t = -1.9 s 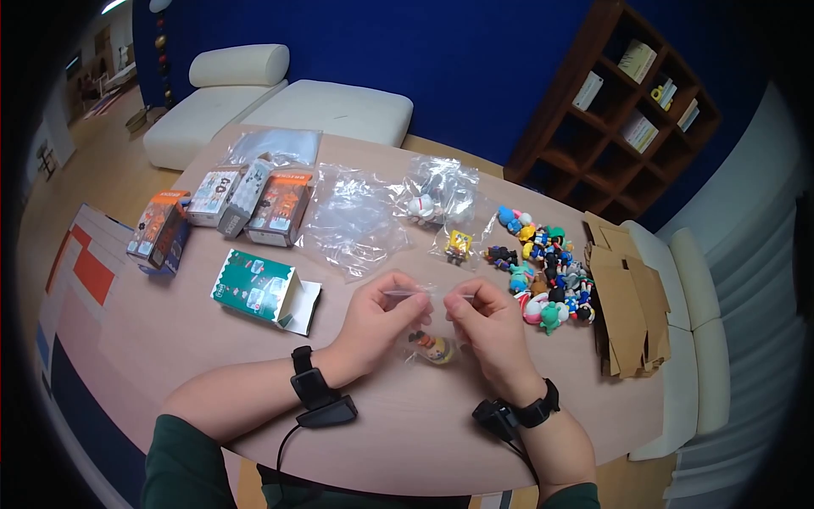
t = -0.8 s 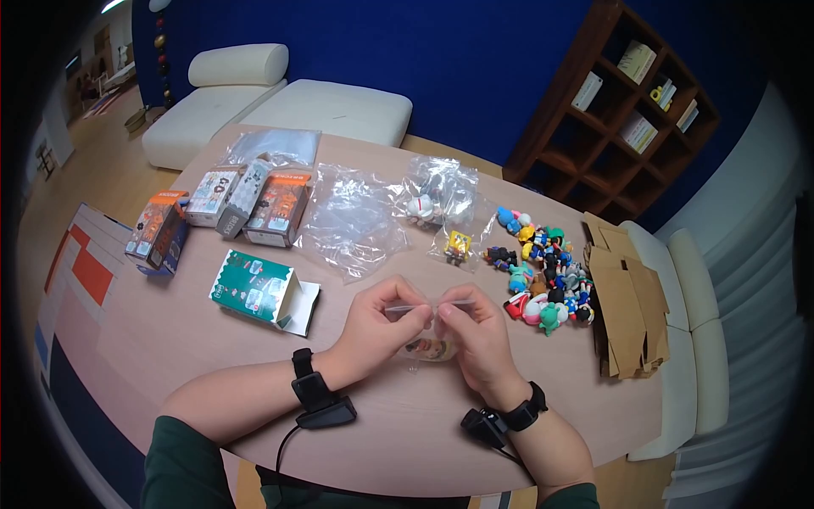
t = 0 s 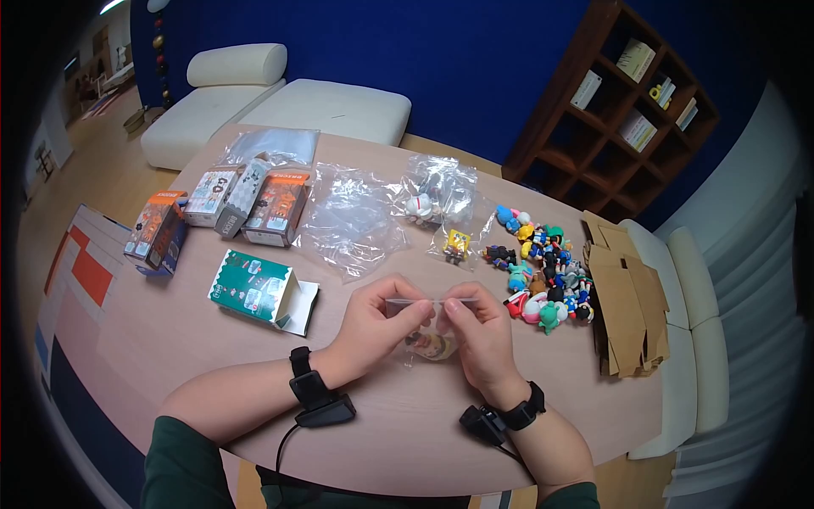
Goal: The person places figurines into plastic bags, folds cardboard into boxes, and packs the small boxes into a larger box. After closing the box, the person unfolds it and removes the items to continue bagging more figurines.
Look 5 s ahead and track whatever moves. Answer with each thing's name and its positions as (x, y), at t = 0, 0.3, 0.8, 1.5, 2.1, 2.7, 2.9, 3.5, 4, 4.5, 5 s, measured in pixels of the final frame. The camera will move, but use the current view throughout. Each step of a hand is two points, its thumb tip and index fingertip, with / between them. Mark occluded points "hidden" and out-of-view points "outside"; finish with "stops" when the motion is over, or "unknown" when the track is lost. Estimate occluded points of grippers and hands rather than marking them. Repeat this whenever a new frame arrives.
clear plastic bag with yellow and orange figurine: (430, 338) (429, 339) (428, 340) (448, 320) (451, 321) (430, 294) (409, 247) (444, 192) stops
clear plastic zip bag: hidden hidden hidden hidden hidden hidden hidden hidden (371, 212) (372, 225) (419, 263)
left hand: (425, 305)/(423, 308) (426, 304)/(422, 306) (427, 306)/(423, 307) (451, 337)/(451, 315) (448, 340)/(447, 322) (427, 310)/(426, 291) (412, 266)/(405, 242) (445, 195)/(426, 159) (365, 240)/(356, 224) (373, 220)/(357, 206) (395, 226)/(401, 237)
right hand: (447, 302)/(443, 298) (442, 304)/(440, 301) (440, 306)/(436, 302) (494, 273)/(485, 272) (502, 272)/(491, 274) (518, 268)/(468, 255) (506, 265)/(458, 265) (485, 269)/(448, 271) (468, 276)/(444, 275) (474, 275)/(446, 276) (453, 292)/(433, 291)

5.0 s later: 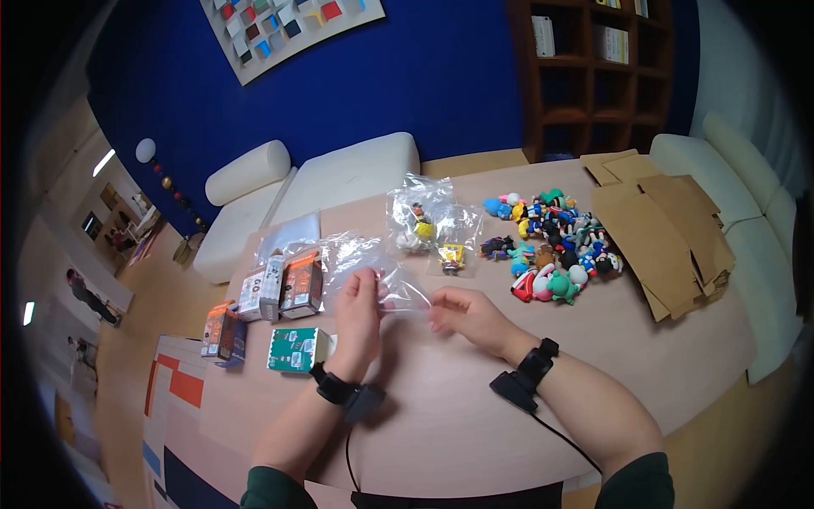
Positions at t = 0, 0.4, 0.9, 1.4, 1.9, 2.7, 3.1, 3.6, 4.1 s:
clear plastic zip bag: (397, 290) (439, 307) (441, 303) (440, 293) (448, 326) (419, 338) (417, 339) (421, 362) (420, 357)
left hand: (367, 269)/(379, 275) (389, 292)/(366, 270) (430, 315)/(425, 290) (413, 304)/(428, 303) (429, 326)/(437, 315) (420, 316)/(414, 315) (419, 333)/(423, 290) (444, 378)/(466, 329) (427, 349)/(454, 311)
right hand: (432, 304)/(421, 309) (454, 288)/(445, 294) (449, 290)/(448, 295) (455, 280)/(458, 264) (452, 296)/(440, 294) (430, 308)/(428, 295) (424, 338)/(417, 307) (448, 384)/(430, 365) (441, 385)/(439, 364)

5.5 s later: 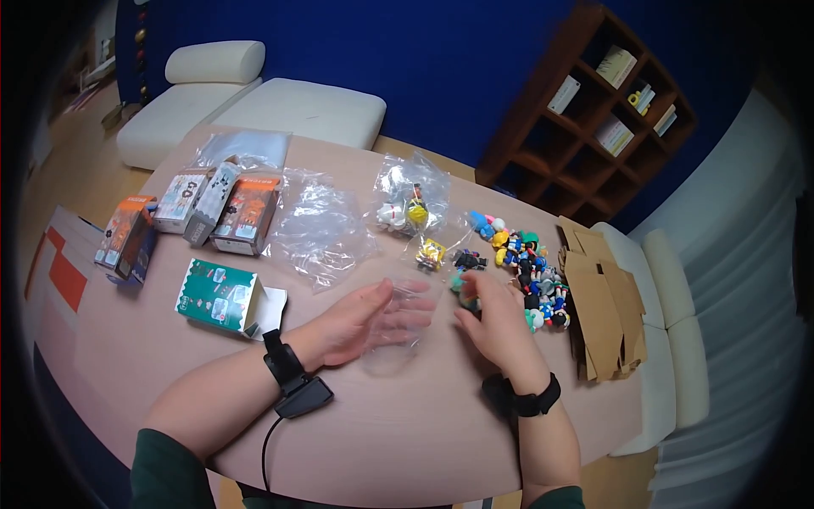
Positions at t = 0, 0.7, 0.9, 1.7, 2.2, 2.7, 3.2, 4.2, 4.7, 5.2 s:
clear plastic zip bag: (398, 331) (406, 335) (411, 343) (436, 329) (433, 313) (417, 338) (410, 333) (426, 308) (414, 248) (412, 229)
teal and blue figurine: (466, 293) (459, 282) (454, 325) (427, 365) (415, 341) (416, 380) (410, 355) (418, 341) (404, 274) (405, 247)
left hand: (387, 274)/(423, 289) (405, 299)/(432, 300) (417, 317)/(439, 313) (431, 340)/(451, 318) (430, 343)/(441, 305) (411, 307)/(421, 295) (411, 309)/(408, 310) (401, 293)/(404, 288) (400, 284)/(388, 256) (401, 256)/(386, 229)
right hand: (461, 316)/(467, 278) (469, 298)/(473, 275) (458, 333)/(467, 306) (475, 322)/(478, 304) (464, 281)/(471, 257) (447, 297)/(456, 268) (426, 304)/(420, 300) (422, 306)/(416, 308) (466, 281)/(444, 276) (459, 283)/(438, 282)

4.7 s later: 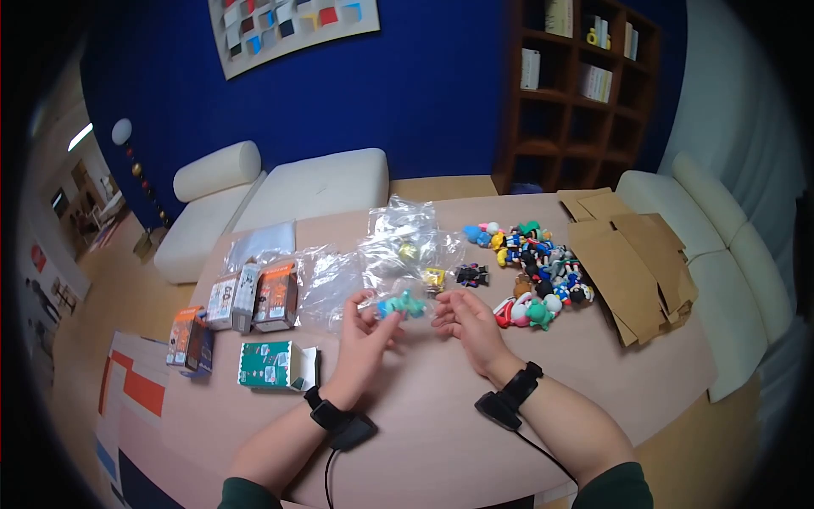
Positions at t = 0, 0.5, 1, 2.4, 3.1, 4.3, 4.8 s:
clear plastic zip bag: (404, 282) (407, 265) (403, 278) stops
teal and blue figurine: (402, 307) (405, 283) stops
clear plastic zip bag: hidden hidden (338, 285) (399, 327) (427, 376) (405, 380) (421, 358)
left hand: (394, 317)/(382, 297) (400, 292)/(381, 274) (335, 310)/(328, 302) (378, 327)/(398, 326) (384, 331)/(420, 338) (408, 355)/(424, 335) (388, 361)/(421, 328)
right hand: (455, 295)/(438, 297) (448, 299)/(433, 304) (439, 305)/(426, 312) (444, 308)/(436, 307) (420, 345)/(427, 345) (426, 356)/(426, 349) (439, 370)/(406, 357)

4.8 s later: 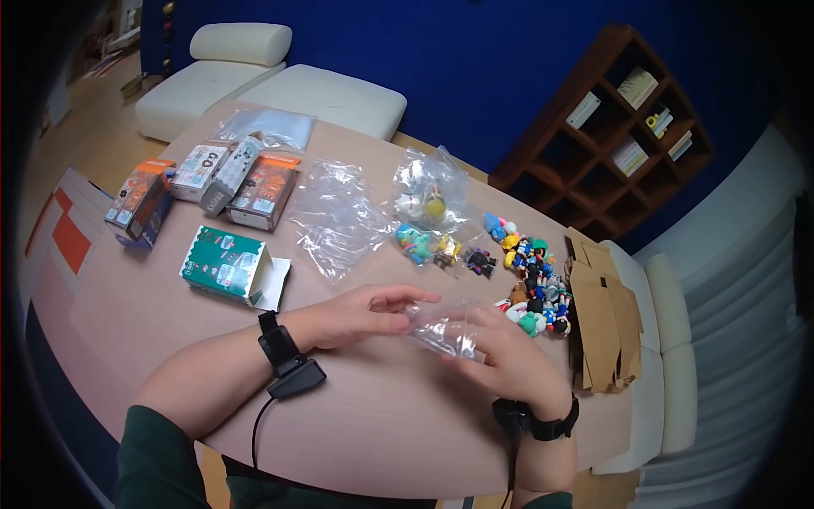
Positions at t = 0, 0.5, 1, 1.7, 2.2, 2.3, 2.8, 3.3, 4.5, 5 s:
clear plastic zip bag: (439, 331) (416, 352) (403, 312) (405, 319) (407, 314) (401, 315) (403, 330) (414, 325) (411, 347) (411, 344)
black and purple figurine: (480, 262) (480, 262) (478, 264) (457, 306) (468, 294) (472, 274) (428, 313) (407, 334) (403, 366) (403, 365)
left hand: (409, 322)/(435, 296) (420, 362)/(442, 318) (413, 307)/(431, 292) (412, 306)/(430, 291) (412, 299)/(427, 279) (411, 300)/(424, 281) (416, 324)/(434, 298) (406, 299)/(440, 300) (418, 308)/(411, 310) (417, 306)/(410, 303)
right hand: (456, 351)/(429, 325) (436, 385)/(406, 341) (467, 296)/(485, 264) (446, 325)/(451, 281) (458, 304)/(465, 275) (479, 285)/(483, 264) (452, 305)/(446, 300) (450, 308)/(456, 302) (422, 306)/(418, 303) (426, 307)/(422, 301)

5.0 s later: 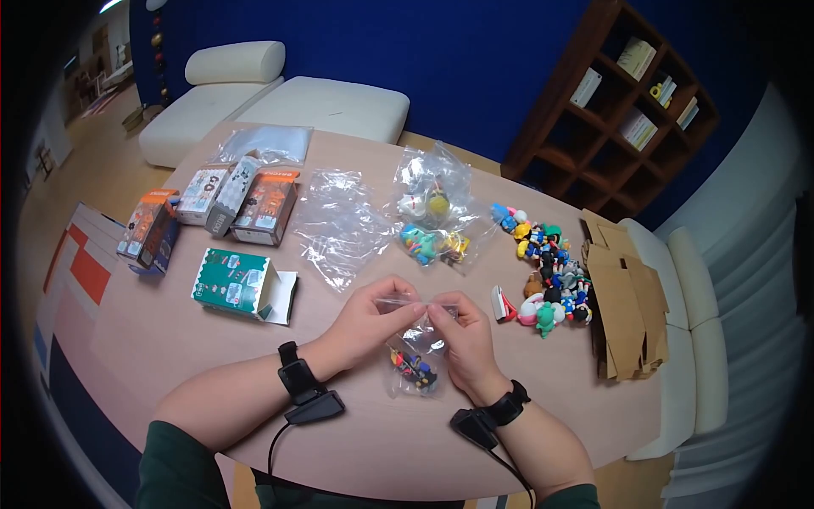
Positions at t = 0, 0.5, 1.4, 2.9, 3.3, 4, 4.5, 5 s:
clear plastic zip bag: (417, 347) (413, 352) (446, 326) (426, 201) stops
black and purple figurine: (413, 369) (413, 371) (440, 347) (421, 213) stops
clear plastic zip bag: hidden hidden hidden (359, 226) (401, 262) (418, 310) (412, 325) (412, 324)
left hand: (422, 308)/(415, 305) (421, 315)/(414, 311) (434, 335)/(436, 315) (341, 262)/(341, 253) (400, 282)/(405, 278) (415, 308)/(424, 313) (407, 298)/(434, 297) (418, 312)/(426, 317)
right hand: (432, 308)/(428, 302) (428, 310)/(424, 307) (461, 289)/(453, 290) (445, 287)/(432, 282) (447, 291)/(441, 274) (445, 293)/(446, 279) (439, 301)/(448, 267) (455, 309)/(454, 268)

